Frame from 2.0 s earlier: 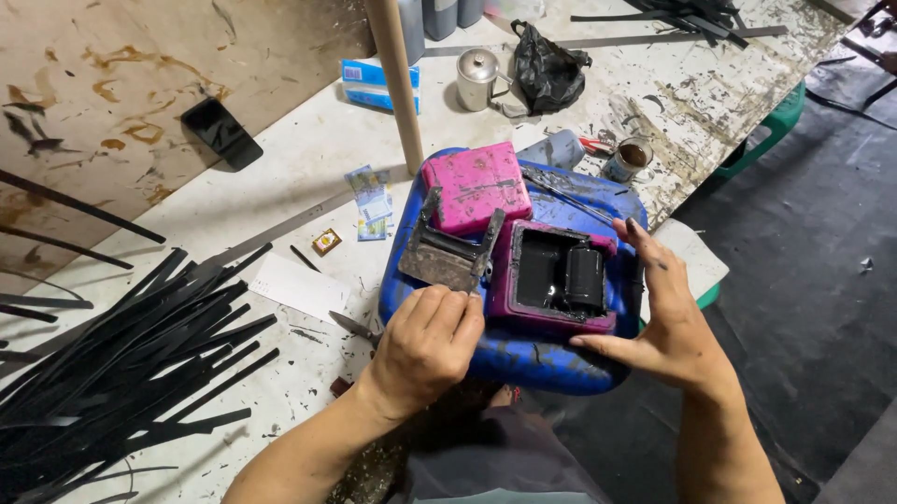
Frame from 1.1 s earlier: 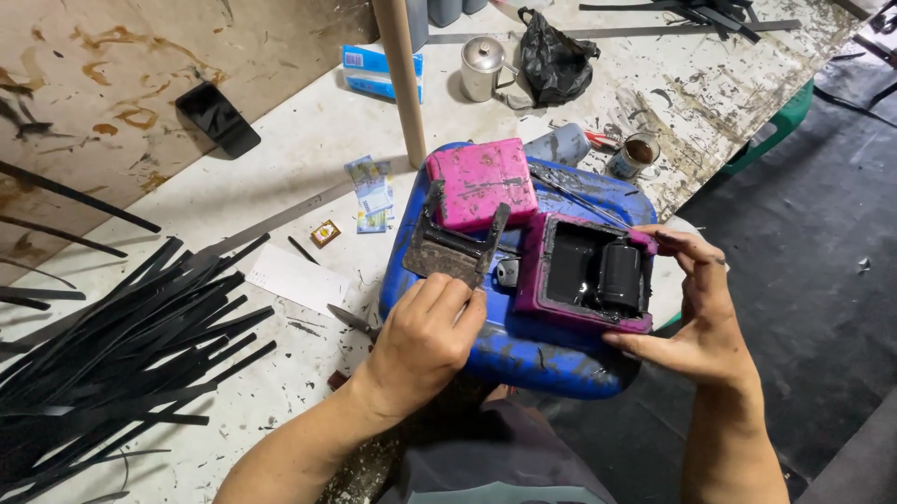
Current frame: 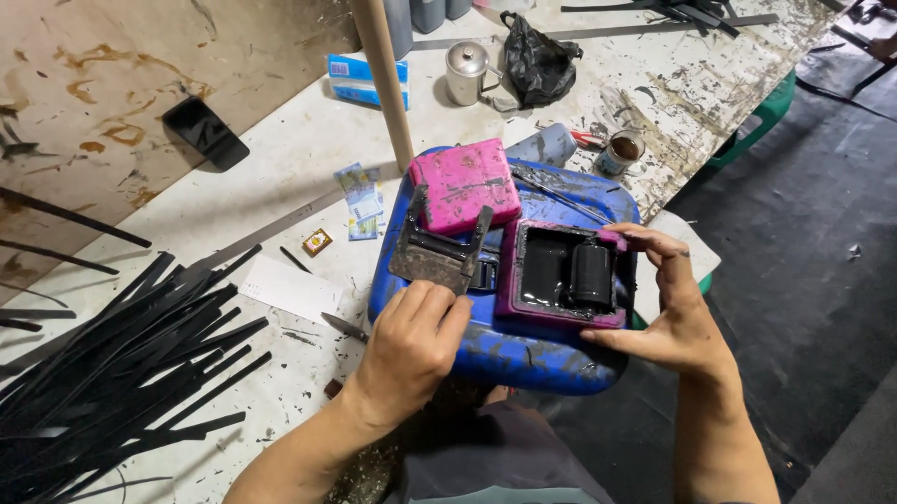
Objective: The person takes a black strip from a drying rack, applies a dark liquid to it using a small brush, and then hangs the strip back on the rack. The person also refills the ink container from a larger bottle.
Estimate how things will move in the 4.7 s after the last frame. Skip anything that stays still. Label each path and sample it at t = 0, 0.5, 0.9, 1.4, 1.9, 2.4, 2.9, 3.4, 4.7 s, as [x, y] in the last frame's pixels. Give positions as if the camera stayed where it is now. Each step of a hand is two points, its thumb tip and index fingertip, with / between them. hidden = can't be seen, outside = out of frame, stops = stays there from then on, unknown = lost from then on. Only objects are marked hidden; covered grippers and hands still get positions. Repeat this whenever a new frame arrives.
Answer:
large ink-stained grey bottle: [544, 146] [544, 146] [544, 146] [544, 146] [523, 157] [549, 134] [667, 95] [710, 212] [709, 274]
grey screw cap: hidden hidden [520, 164] [520, 164] [489, 176] [510, 143] [639, 103] [684, 236] [670, 371]
left hand: [450, 298]/[461, 304] [541, 355]/[535, 349] [662, 385]/[655, 377] [752, 303]/[742, 288] [717, 274]/[702, 269] [744, 276]/[726, 281] [668, 227]/[651, 175] [668, 252]/[642, 171] [635, 303]/[592, 240]
right hand: [587, 335]/[632, 235] [590, 340]/[632, 225] [663, 228]/[678, 181] [549, 184]/[557, 159] [519, 191]/[488, 146] [541, 169]/[520, 116] [676, 156]/[650, 59] [707, 280]/[671, 153] [688, 345]/[665, 200]

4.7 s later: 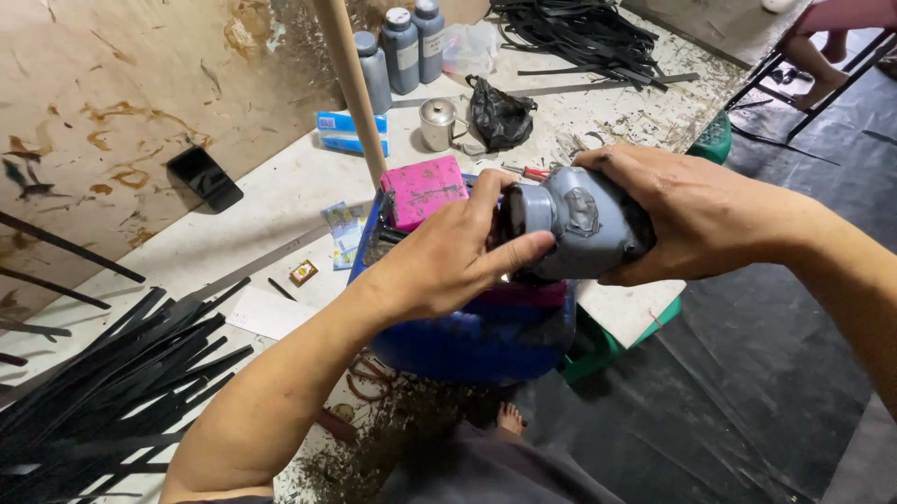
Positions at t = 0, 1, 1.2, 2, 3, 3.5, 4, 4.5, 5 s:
large ink-stained grey bottle: [605, 221] [598, 212] [598, 219] [577, 262] [597, 244] [652, 187] [620, 156] [610, 155] [613, 153]
grey screw cap: [527, 220] [512, 206] [511, 212] [479, 281] [449, 262] [405, 276] [387, 289] [379, 288] [388, 285]
left hand: [543, 235]/[515, 201] [527, 226]/[509, 189] [525, 269]/[508, 195] [510, 322]/[483, 234] [477, 269]/[455, 260] [416, 289]/[442, 269] [411, 309]/[435, 273] [414, 305]/[439, 273] [421, 305]/[443, 277]
right hand: [606, 290]/[573, 174] [603, 276]/[566, 171] [607, 284]/[562, 178] [593, 319]/[541, 211] [604, 306]/[558, 199] [632, 251]/[572, 170] [607, 208]/[529, 165] [611, 211]/[520, 176] [612, 212]/[520, 177]

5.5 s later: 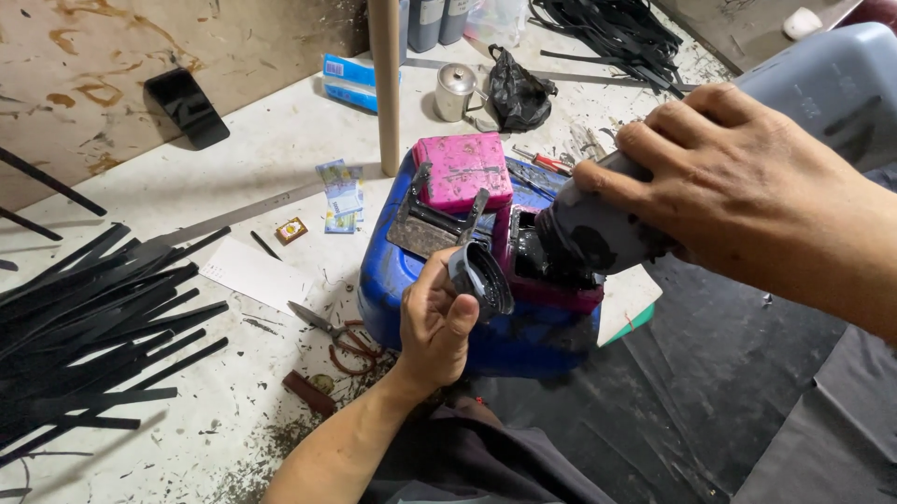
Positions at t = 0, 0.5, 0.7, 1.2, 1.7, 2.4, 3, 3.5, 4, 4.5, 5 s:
large ink-stained grey bottle: [726, 160] [726, 157] [726, 157] [723, 152] [722, 150] [724, 144] [723, 130] [720, 127] [725, 124] [732, 126] [733, 137]
right hand: [669, 206]/[576, 165] [671, 192]/[581, 164] [672, 195]/[579, 166] [682, 186]/[571, 167] [687, 191]/[571, 169] [690, 187]/[577, 166] [695, 173]/[579, 158] [681, 178]/[581, 163] [695, 166]/[582, 154] [715, 179]/[585, 155] [704, 180]/[584, 161]

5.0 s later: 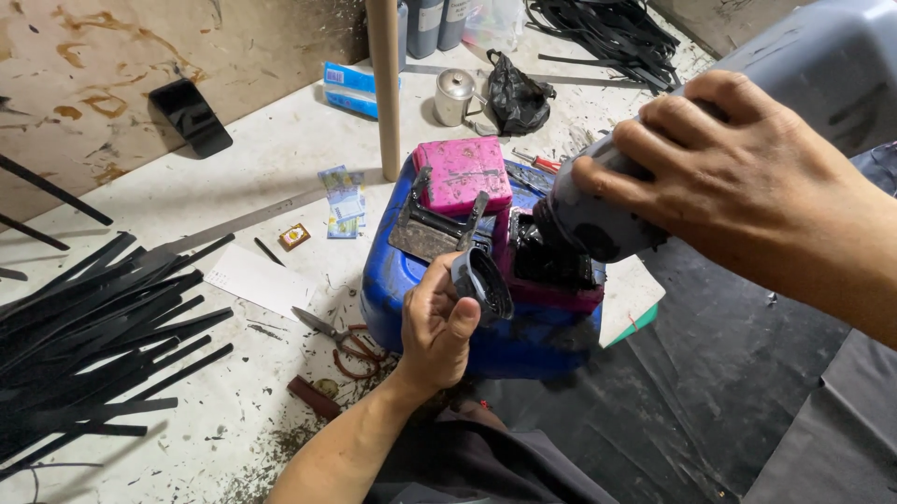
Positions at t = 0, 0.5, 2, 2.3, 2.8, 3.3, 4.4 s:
large ink-stained grey bottle: [725, 134] [723, 141] [716, 135] [717, 142] [719, 158] [677, 197] [687, 202]
grey screw cap: [482, 284] [481, 285] [481, 284] [481, 283] [483, 280] [520, 252] [539, 242]
left hand: [473, 302]/[485, 268] [474, 302]/[485, 271] [471, 299]/[485, 271] [471, 298]/[484, 271] [479, 297]/[485, 271] [530, 290]/[510, 197] [536, 283]/[540, 198]
right hand: [698, 177]/[578, 161] [684, 180]/[576, 167] [686, 168]/[577, 159] [682, 177]/[578, 166] [663, 199]/[584, 169] [660, 253]/[619, 161] [660, 262]/[635, 157]

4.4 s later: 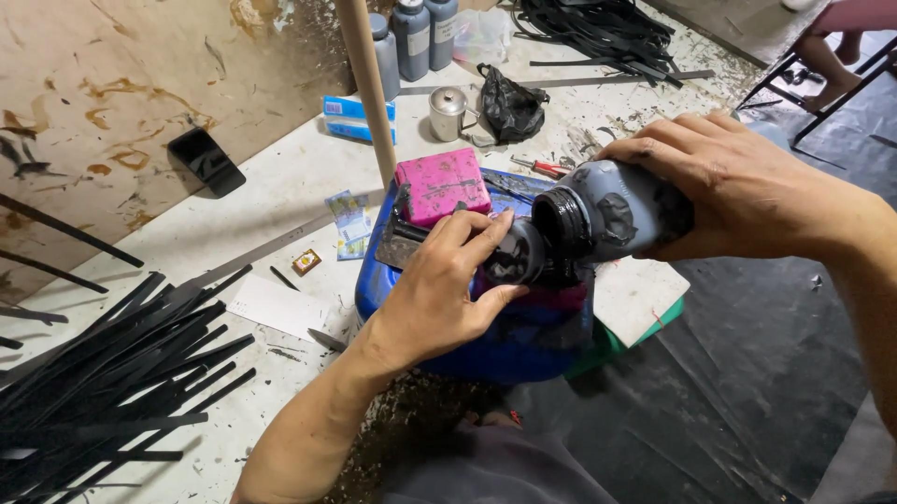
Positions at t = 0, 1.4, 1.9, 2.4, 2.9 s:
large ink-stained grey bottle: [659, 199] [669, 212] [666, 223] [663, 237] [662, 251]
grey screw cap: [516, 252] [515, 244] [527, 241] [542, 246] [543, 248]
left hand: [519, 292]/[510, 210] [522, 279]/[520, 210] [521, 268]/[536, 222] [548, 276]/[542, 233] [551, 272]/[536, 240]
right hand: [642, 260]/[602, 160] [649, 269]/[620, 168] [640, 281]/[617, 177] [617, 290]/[606, 188] [611, 297]/[614, 200]

